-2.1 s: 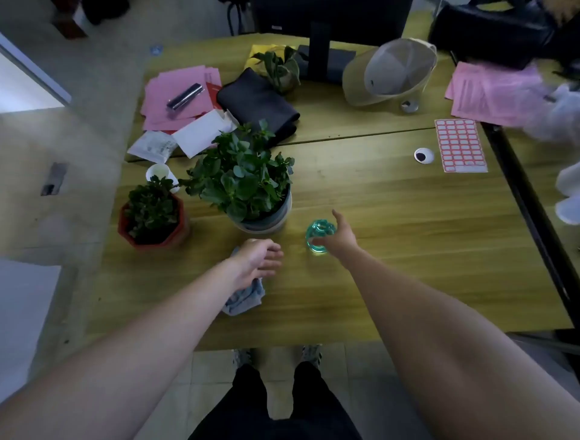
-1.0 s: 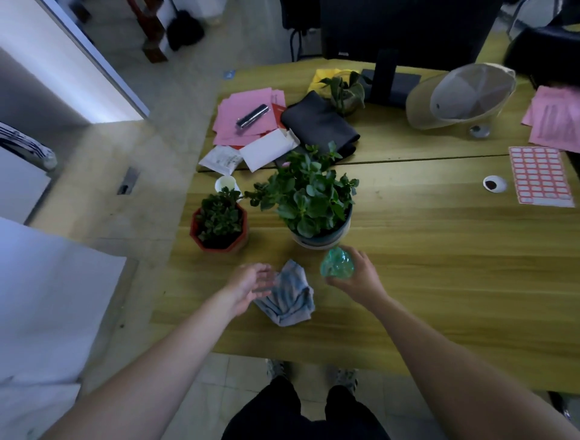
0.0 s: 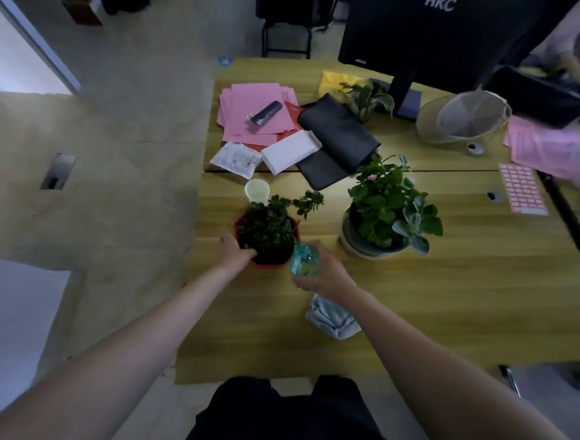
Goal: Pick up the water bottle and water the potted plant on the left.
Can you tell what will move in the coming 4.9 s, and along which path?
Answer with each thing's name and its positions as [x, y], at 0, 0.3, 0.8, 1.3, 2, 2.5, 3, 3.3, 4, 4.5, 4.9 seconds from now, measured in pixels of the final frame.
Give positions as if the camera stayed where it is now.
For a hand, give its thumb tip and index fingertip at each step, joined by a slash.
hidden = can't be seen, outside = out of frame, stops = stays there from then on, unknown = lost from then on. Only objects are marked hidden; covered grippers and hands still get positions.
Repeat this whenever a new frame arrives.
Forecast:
teal transparent water bottle: [305, 262] [292, 261] [291, 267] [294, 282] stops
left hand: [260, 251]/[225, 229] [273, 267]/[238, 216] [264, 267]/[233, 216] stops
right hand: [292, 279]/[303, 247] [280, 274]/[295, 242] [278, 277]/[295, 249] [280, 291]/[301, 265] [279, 293]/[302, 268] [279, 292]/[301, 267] [278, 294]/[301, 269] stops

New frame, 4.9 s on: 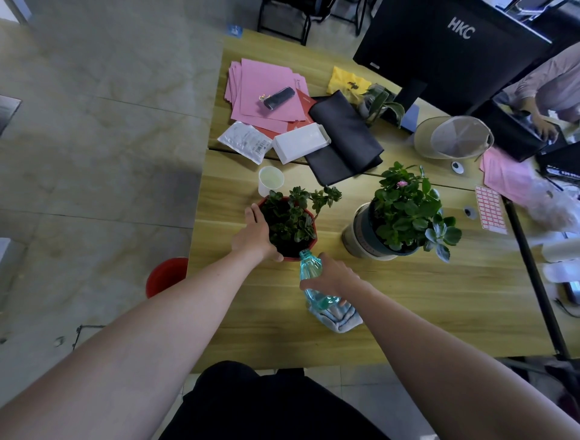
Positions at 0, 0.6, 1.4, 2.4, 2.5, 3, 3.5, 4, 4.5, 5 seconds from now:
small plant in red octagonal pot: [287, 226] [287, 227] [288, 226] [286, 226] [285, 226] [285, 227] [285, 226] [297, 225] [301, 228] [301, 229]
left hand: [281, 259]/[252, 202] [281, 259]/[252, 202] [281, 258]/[252, 201] [285, 257]/[247, 206] [286, 257]/[245, 223] [249, 215]/[253, 210] [252, 216]/[254, 213] [280, 245]/[279, 234] [274, 235]/[267, 217] [274, 246]/[275, 233]

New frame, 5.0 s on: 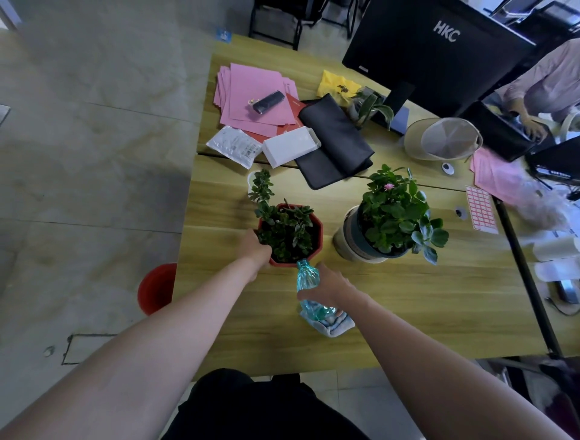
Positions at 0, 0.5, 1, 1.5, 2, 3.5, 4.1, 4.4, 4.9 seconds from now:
left hand: [263, 251]/[264, 238] [271, 253]/[268, 234] [271, 258]/[264, 235] [271, 258]/[266, 237] [271, 260]/[265, 236] [270, 261]/[261, 235] [263, 256]/[257, 240] [254, 241]/[256, 226] [259, 228]/[257, 216]

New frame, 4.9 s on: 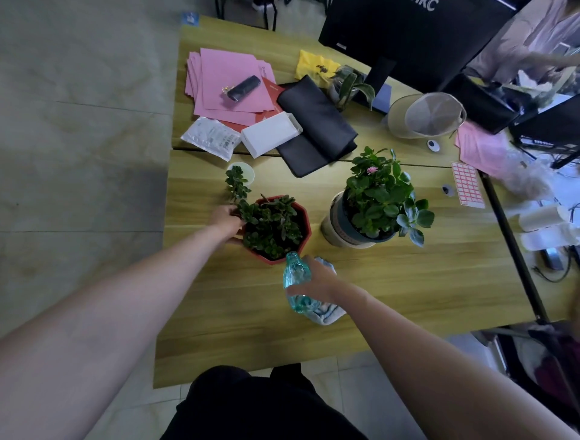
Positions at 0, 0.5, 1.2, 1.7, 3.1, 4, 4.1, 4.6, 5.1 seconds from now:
left hand: [243, 222]/[240, 210] [244, 238]/[243, 232] [255, 259]/[254, 247] stops

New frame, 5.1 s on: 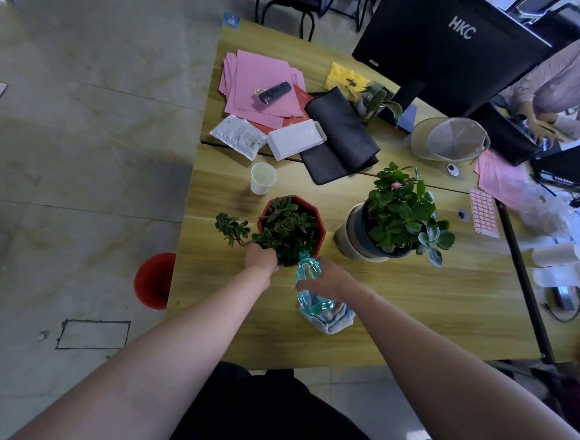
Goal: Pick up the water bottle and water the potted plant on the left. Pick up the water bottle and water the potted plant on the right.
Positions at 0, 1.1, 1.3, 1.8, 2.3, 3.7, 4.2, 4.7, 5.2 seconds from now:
teal transparent water bottle: [311, 282] [310, 283] [310, 283] [313, 280] [327, 287] [415, 293] [420, 280] [420, 287] [423, 281]
small plant in red octagonal pot: [290, 229] [290, 230] [291, 230] [292, 230] [276, 227] stops
left hand: [267, 258]/[267, 247] [267, 259]/[267, 248] [267, 259]/[269, 248] [266, 254]/[268, 247] [251, 246]/[253, 242] [388, 271]/[383, 262] [379, 254]/[370, 241] [384, 256]/[364, 246] [381, 253]/[362, 235]
right hand: [295, 285]/[314, 262] [295, 285]/[316, 262] [294, 285]/[316, 263] [298, 287]/[319, 259] [313, 292]/[336, 265] [406, 295]/[415, 273] [410, 280]/[423, 262] [408, 288]/[420, 269] [412, 282]/[424, 265]

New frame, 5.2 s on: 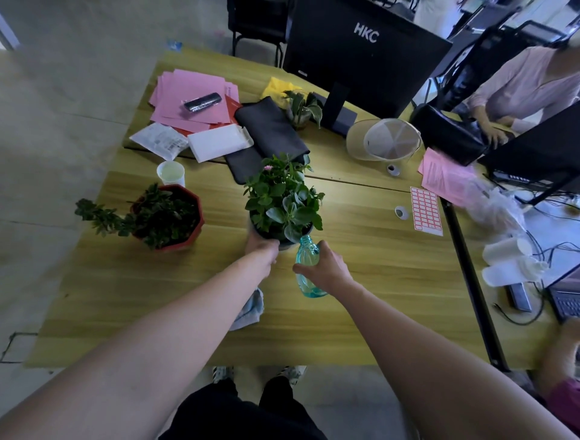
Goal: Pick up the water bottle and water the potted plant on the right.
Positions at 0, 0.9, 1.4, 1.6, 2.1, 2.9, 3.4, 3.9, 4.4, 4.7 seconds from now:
teal transparent water bottle: [310, 267] [310, 263] [313, 262] [313, 261] [314, 260] [313, 260] [313, 261] [312, 261] [317, 257] [333, 250]
left hand: [274, 241]/[260, 225] [271, 237]/[257, 224] [272, 239]/[258, 225] [274, 238]/[260, 225] [275, 233]/[263, 227] [273, 236]/[262, 227] [273, 237]/[262, 225] [275, 235]/[265, 226] [292, 247]/[281, 243] [306, 238]/[284, 242]
right hand: [293, 266]/[315, 251] [292, 262]/[313, 247] [294, 262]/[314, 247] [294, 261]/[314, 246] [294, 260]/[312, 246] [292, 261]/[312, 246] [293, 261]/[312, 245] [292, 262]/[313, 244] [303, 259]/[322, 241] [320, 252]/[336, 233]

